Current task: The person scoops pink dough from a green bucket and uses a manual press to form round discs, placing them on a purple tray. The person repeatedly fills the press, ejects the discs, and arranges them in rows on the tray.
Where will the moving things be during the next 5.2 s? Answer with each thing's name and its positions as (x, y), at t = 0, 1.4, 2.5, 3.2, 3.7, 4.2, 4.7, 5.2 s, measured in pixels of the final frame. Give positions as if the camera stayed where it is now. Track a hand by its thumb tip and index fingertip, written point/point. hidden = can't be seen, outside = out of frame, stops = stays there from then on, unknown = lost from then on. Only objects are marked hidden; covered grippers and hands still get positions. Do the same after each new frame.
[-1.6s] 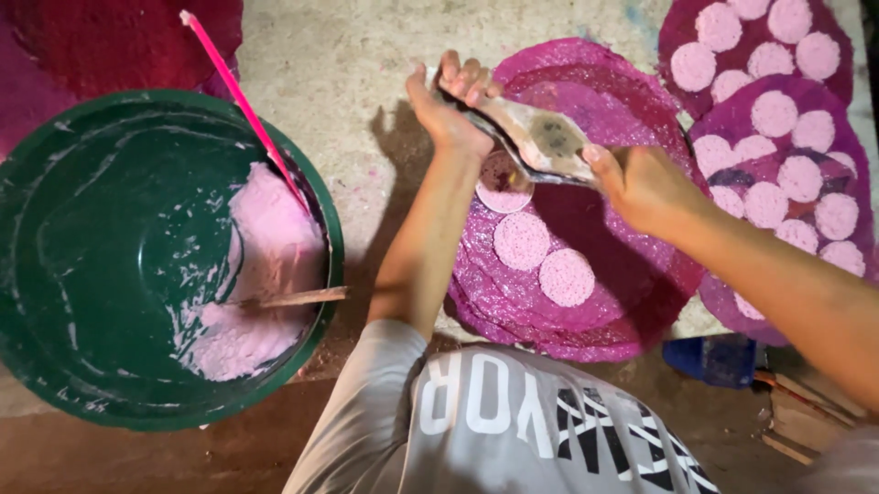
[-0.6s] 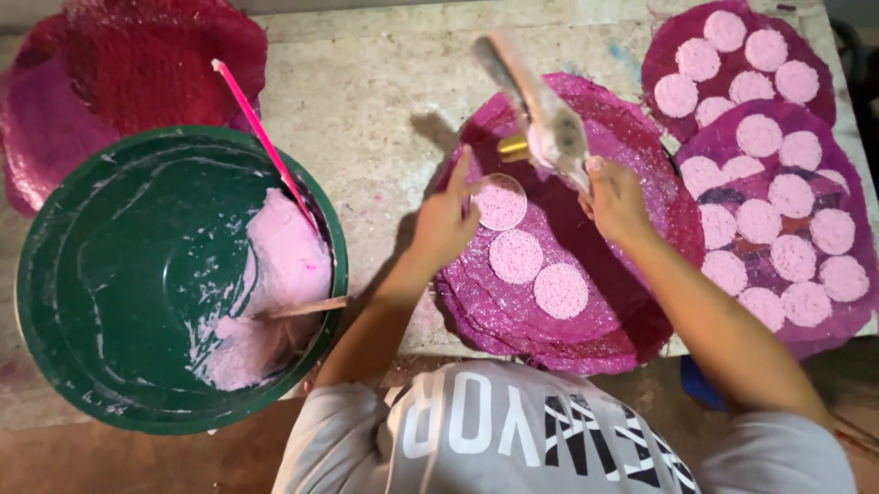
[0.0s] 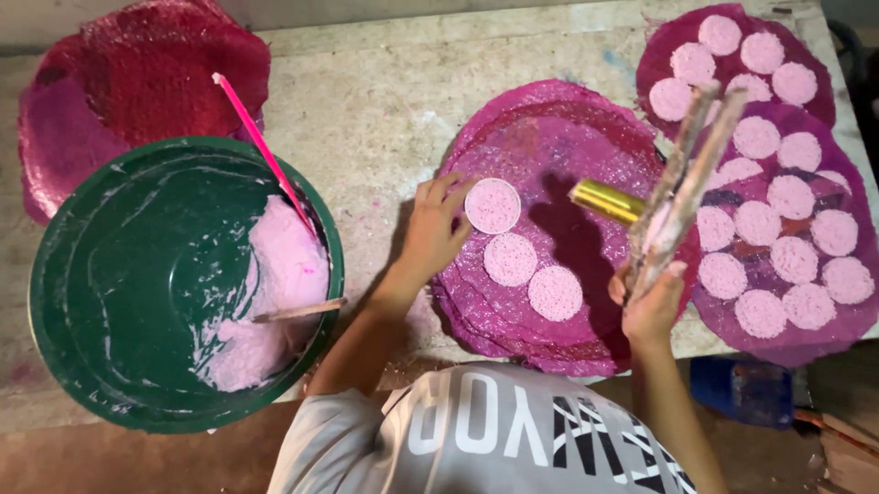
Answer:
wooden dough press with brass nozzle: (662, 220) (592, 431) (212, 389) (155, 407) (35, 415) (65, 403) (57, 391) (103, 393)
thin white ring mold: (493, 206) (537, 153) stops
wooden dough spatula: (298, 312) (298, 312) (298, 312) (298, 312) (274, 329) (284, 306) (262, 379) (199, 321)
left hand: (467, 220)/(477, 175) (564, 438)/(594, 380) (236, 431)/(239, 413) (177, 452)/(178, 419) (73, 397)/(48, 393) (94, 377)/(45, 371) (83, 366)/(28, 363) (137, 395)/(60, 345)
right hand: (686, 265)/(631, 264) (658, 437)/(638, 356) (213, 375)/(151, 374) (206, 416)/(113, 468) (282, 343)/(260, 313) (298, 311)/(295, 301) (267, 396)/(239, 383) (208, 333)/(198, 310)

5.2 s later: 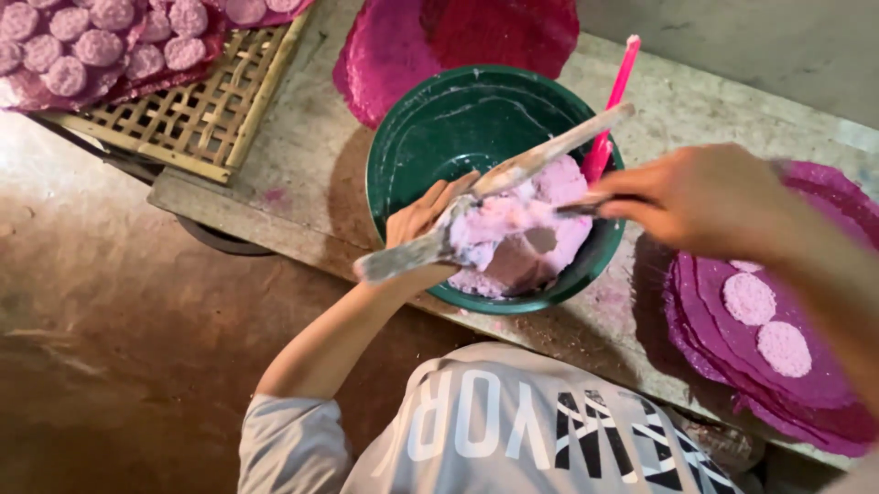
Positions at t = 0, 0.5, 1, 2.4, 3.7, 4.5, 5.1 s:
wooden dough press with brass nozzle: (467, 224) (446, 214) (393, 178) (457, 216) (402, 176) (397, 150) (335, 132)
wooden dough spatula: (570, 209) (565, 223) (553, 205) (575, 237) (560, 200) (482, 243) (528, 209)
left hand: (481, 240)/(473, 172) (454, 209)/(456, 170) (427, 176)/(419, 166) (468, 229)/(458, 171) (432, 180)/(398, 128) (423, 167)/(396, 134) (374, 156)/(359, 129)
right hand: (611, 218)/(593, 199) (621, 241)/(599, 222) (611, 240)/(588, 203) (556, 256)/(537, 232) (604, 231)/(567, 195) (510, 260)/(492, 223) (549, 239)/(540, 199)

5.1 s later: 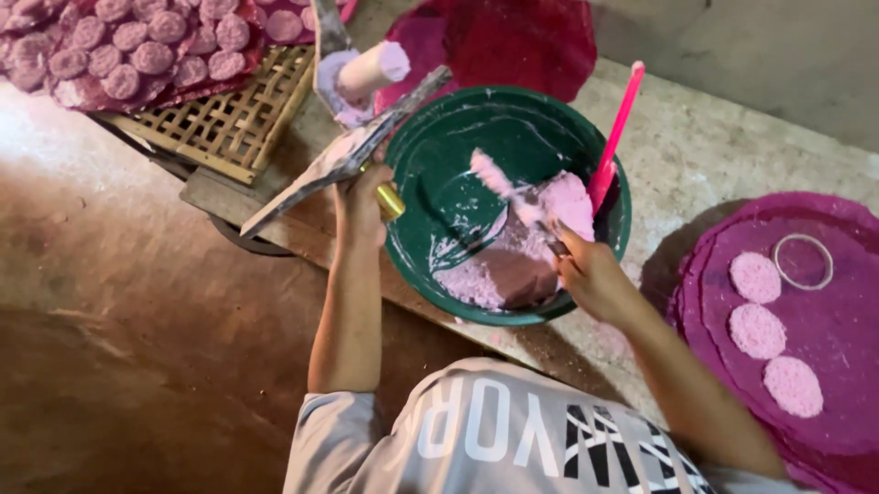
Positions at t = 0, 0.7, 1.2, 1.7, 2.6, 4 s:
wooden dough press with brass nozzle: (352, 144) (739, 352) outside outside outside (836, 281)
thin white ring mold: (802, 262) (802, 262) (802, 262) (802, 262) (783, 299) (759, 305)
wooden dough spatula: (538, 224) (593, 237) stops
round tray stacked with purple mesh sheets: (810, 332) (810, 332) (810, 332) (789, 321) outside outside
left hand: (388, 168)/(374, 142) (674, 356)/(684, 329) (813, 398)/(856, 364) (728, 217)/(731, 211) (747, 333)/(760, 305) (744, 172)/(768, 171)
right hand: (559, 254)/(551, 214) (870, 431)/outside outside outside outside outside/(831, 337)

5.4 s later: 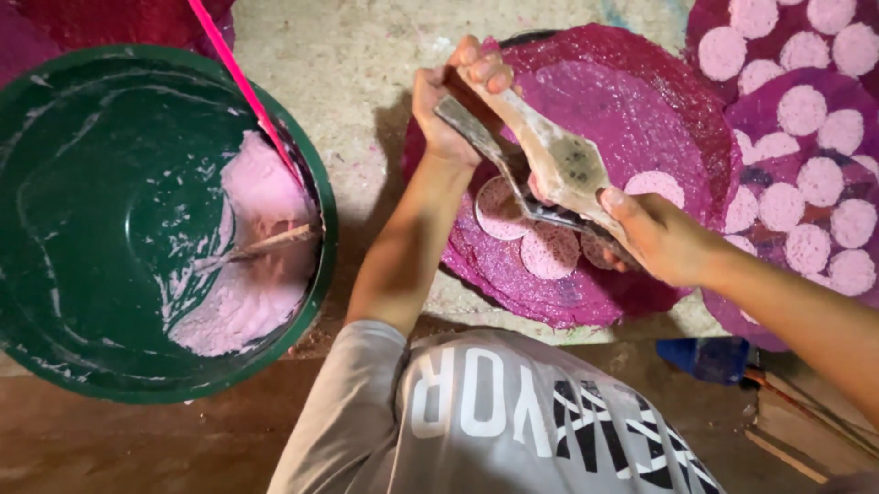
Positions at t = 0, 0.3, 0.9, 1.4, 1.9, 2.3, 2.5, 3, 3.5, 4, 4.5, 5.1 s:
wooden dough press with brass nozzle: (552, 176) (536, 170) (703, 196) (667, 170) (534, 127) (538, 131) (535, 117) (538, 134) (540, 109) (556, 103) (639, 146) (737, 250)
thin white ring mold: (505, 209) (505, 209) (508, 194) (502, 153) (502, 165) stops
left hand: (434, 60)/(458, 61) (420, 54)/(474, 54) (504, 239)/(496, 130) (528, 150)/(489, 52) (398, 40)/(433, 48) (427, 61)/(446, 68) (426, 40)/(444, 51) (431, 45)/(455, 64) (414, 15)/(450, 41) (460, 80)/(472, 98) (472, 189)/(490, 150) (512, 202)/(494, 119)
right hand: (608, 192)/(600, 245) (600, 208)/(571, 218) (763, 285)/(676, 216) (738, 251)/(655, 200) (590, 134)/(605, 200) (585, 139)/(608, 184) (582, 126)/(599, 160) (586, 143)/(606, 201) (581, 118)/(603, 155) (608, 127)/(603, 168) (675, 203)/(611, 202) (751, 309)/(682, 288)

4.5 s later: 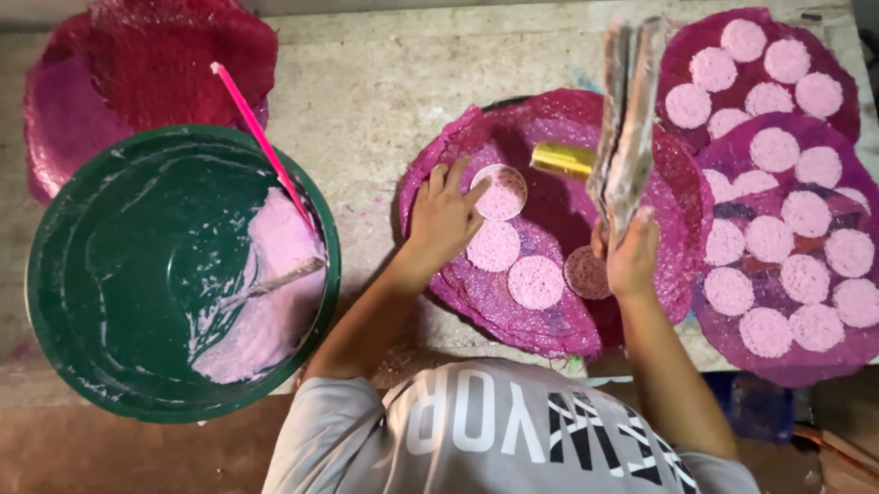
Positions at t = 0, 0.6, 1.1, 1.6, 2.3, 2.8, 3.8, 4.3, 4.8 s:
wooden dough press with brass nozzle: (615, 165) (729, 258) (769, 285) (553, 306) outside (143, 402) (74, 408) (20, 394) (131, 384)
thin white ring mold: (499, 192) (501, 192) (565, 206) (554, 228) stops
wooden dough spatula: (279, 283) (279, 283) (279, 283) (279, 283) (279, 283) (279, 283) (301, 332) (289, 346) (183, 373)
left hand: (472, 212)/(486, 177) (511, 224)/(489, 152) (561, 245)/(559, 222) (540, 330)/(538, 292) outside (121, 480)/(155, 442) (93, 368)/(17, 357) (39, 374)/outside (161, 379)/(116, 338)
right hand: (653, 210)/(599, 217) (751, 314)/(683, 300) (778, 347)/(698, 325) (611, 370)/(610, 325) outside (137, 301)/(85, 310) (328, 341)/(306, 317) (301, 375)/(292, 350) (159, 417)/(136, 395)

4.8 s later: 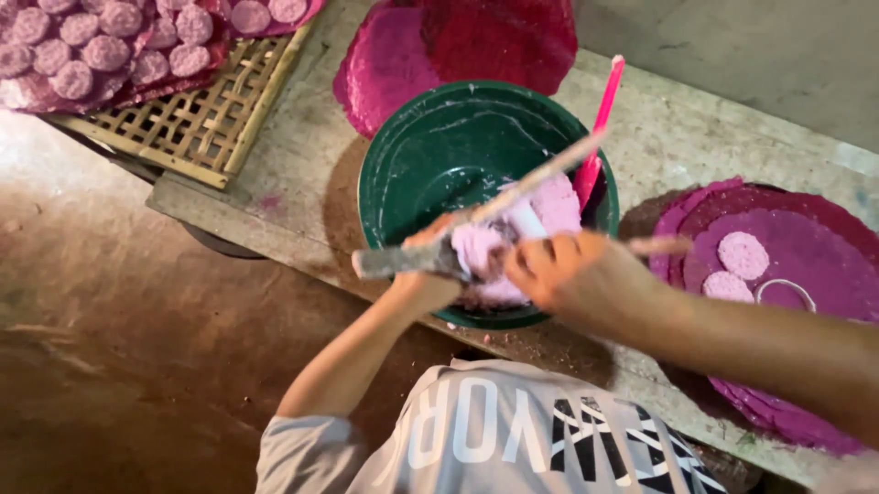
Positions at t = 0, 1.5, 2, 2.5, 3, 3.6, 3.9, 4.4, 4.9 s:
wooden dough press with brass nozzle: (470, 244) (455, 227) (437, 227) (430, 213) (390, 165) (351, 131) (483, 224) (748, 365) outside
wooden dough spatula: (570, 251) (557, 239) (557, 221) (535, 226) (494, 262) (510, 256) (555, 259) stops
left hand: (496, 252)/(485, 205) (475, 257)/(471, 196) (442, 231)/(431, 169) (436, 211)/(428, 175) (408, 180)/(375, 142) (380, 140)/(335, 107) (497, 271)/(517, 248) (707, 379)/(716, 345) (876, 386)/outside
right hand: (546, 273)/(529, 249) (614, 267)/(591, 240) (654, 249)/(603, 220) (568, 247)/(546, 231) (523, 287)/(499, 250) (536, 279)/(511, 243) (634, 237)/(598, 169) (878, 423)/outside outside

